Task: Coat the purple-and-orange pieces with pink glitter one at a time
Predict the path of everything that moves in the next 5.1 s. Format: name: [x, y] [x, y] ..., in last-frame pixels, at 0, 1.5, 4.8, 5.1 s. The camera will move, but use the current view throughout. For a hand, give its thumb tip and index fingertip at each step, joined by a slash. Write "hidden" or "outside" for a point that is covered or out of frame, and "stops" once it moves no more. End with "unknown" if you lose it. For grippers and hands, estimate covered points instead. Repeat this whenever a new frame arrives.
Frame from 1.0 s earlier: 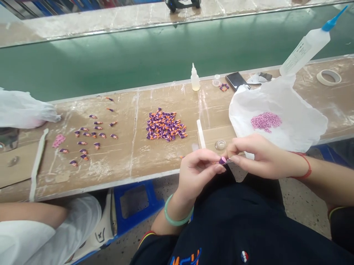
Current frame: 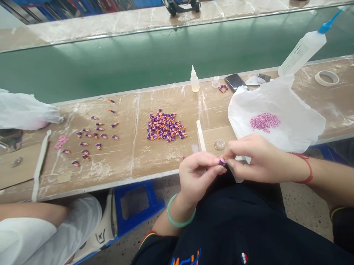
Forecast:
purple-and-orange piece: hidden hidden [165, 152] [175, 159]
left hand: [223, 168]/[220, 166] [227, 161]/[220, 159] [167, 150]/[166, 150] [174, 156]/[172, 158]
right hand: [229, 162]/[232, 169] [230, 156]/[232, 161] unknown

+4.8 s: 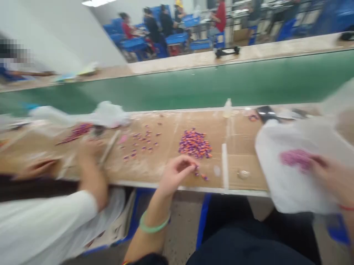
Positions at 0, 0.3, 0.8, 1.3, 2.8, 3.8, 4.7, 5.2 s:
purple-and-orange piece: [196, 167] [204, 177] [216, 183] [246, 191] [272, 209] [239, 186] [237, 193] [245, 190]
left hand: [198, 166]/[196, 165] [204, 174]/[201, 175] [216, 182]/[213, 181] [247, 189]/[243, 185] [278, 202]/[269, 207] [242, 177]/[239, 180] [241, 197]/[237, 193] [247, 195]/[242, 189]

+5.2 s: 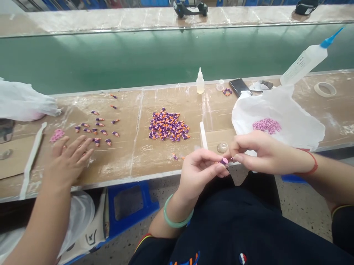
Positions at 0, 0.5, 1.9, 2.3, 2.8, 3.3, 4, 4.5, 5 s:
purple-and-orange piece: [225, 162] [229, 162] [229, 159] [224, 157] [170, 158] hidden hidden hidden hidden
purple-and-orange piece: hidden hidden hidden hidden hidden [161, 136] [197, 160] [212, 166] [212, 166]
left hand: [227, 166]/[221, 162] [233, 169]/[225, 163] [232, 164]/[226, 161] [227, 160]/[223, 158] [169, 158]/[168, 160] [164, 139]/[166, 136] [205, 161]/[198, 162] [222, 168]/[213, 169] [221, 165]/[215, 167]
right hand: [235, 158]/[241, 163] [237, 164]/[239, 169] [235, 158]/[245, 167] [244, 151]/[236, 155] [266, 140]/[260, 144] [277, 140]/[269, 142] [261, 135]/[261, 138] [257, 134]/[258, 137] [265, 128]/[268, 124]

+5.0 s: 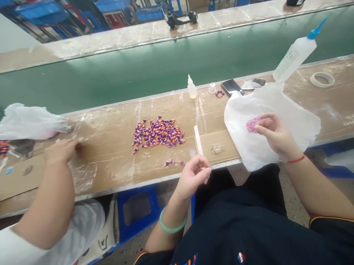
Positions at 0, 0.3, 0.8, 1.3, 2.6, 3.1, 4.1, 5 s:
purple-and-orange piece: [203, 169] [208, 166] [217, 161] [228, 154] [220, 157] [214, 158] [202, 161] [218, 161]
left hand: [212, 168]/[207, 170] [218, 165]/[215, 167] [242, 150]/[241, 151] [237, 153]/[238, 158] [225, 157]/[222, 164] [217, 154]/[216, 155] [207, 164]/[204, 163] [221, 168]/[215, 164]
right hand: [254, 127]/[258, 123] [253, 129]/[253, 130] [242, 147]/[241, 149] [244, 150]/[241, 149] [233, 156]/[234, 162] [231, 154]/[233, 160] [217, 148]/[224, 152] [226, 161]/[227, 167]

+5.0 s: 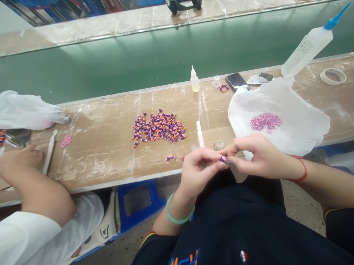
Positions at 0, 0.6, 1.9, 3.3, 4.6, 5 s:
purple-and-orange piece: [223, 158] [226, 160] [224, 159] [165, 160] hidden hidden
left hand: [227, 166]/[221, 162] [229, 166]/[224, 163] [228, 165]/[222, 164] [162, 157]/[163, 152] [170, 145]/[169, 146] [175, 143]/[172, 133]
right hand: [232, 159]/[233, 165] [231, 160]/[235, 167] [229, 160]/[233, 168] [252, 142]/[247, 144] [267, 136]/[262, 136] [275, 128]/[271, 128]

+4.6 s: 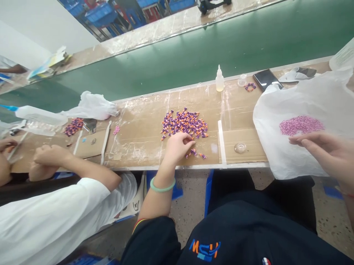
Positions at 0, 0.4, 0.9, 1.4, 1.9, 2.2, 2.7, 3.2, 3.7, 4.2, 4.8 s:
purple-and-orange piece: [193, 140] [193, 134] [230, 165] [238, 169] [243, 166] [256, 168] [278, 170] [279, 172] [279, 170] [270, 169] [223, 158]
left hand: [192, 141]/[191, 142] [197, 140]/[195, 130] [227, 165]/[224, 165] [236, 169]/[233, 169] [242, 167]/[237, 166] [256, 168]/[252, 168] [287, 165]/[282, 171] [285, 168]/[280, 174] [275, 166]/[274, 177] [270, 162]/[268, 169] [226, 161]/[224, 158]
right hand: [301, 142]/[294, 142] [313, 133]/[307, 133] [294, 136]/[295, 139] [307, 132]/[308, 135] [332, 141]/[347, 142] [331, 148]/[343, 146] [295, 165]/[310, 178] [301, 185]/[292, 193] [288, 171]/[287, 177] [278, 165]/[278, 173] [246, 146]/[252, 150]

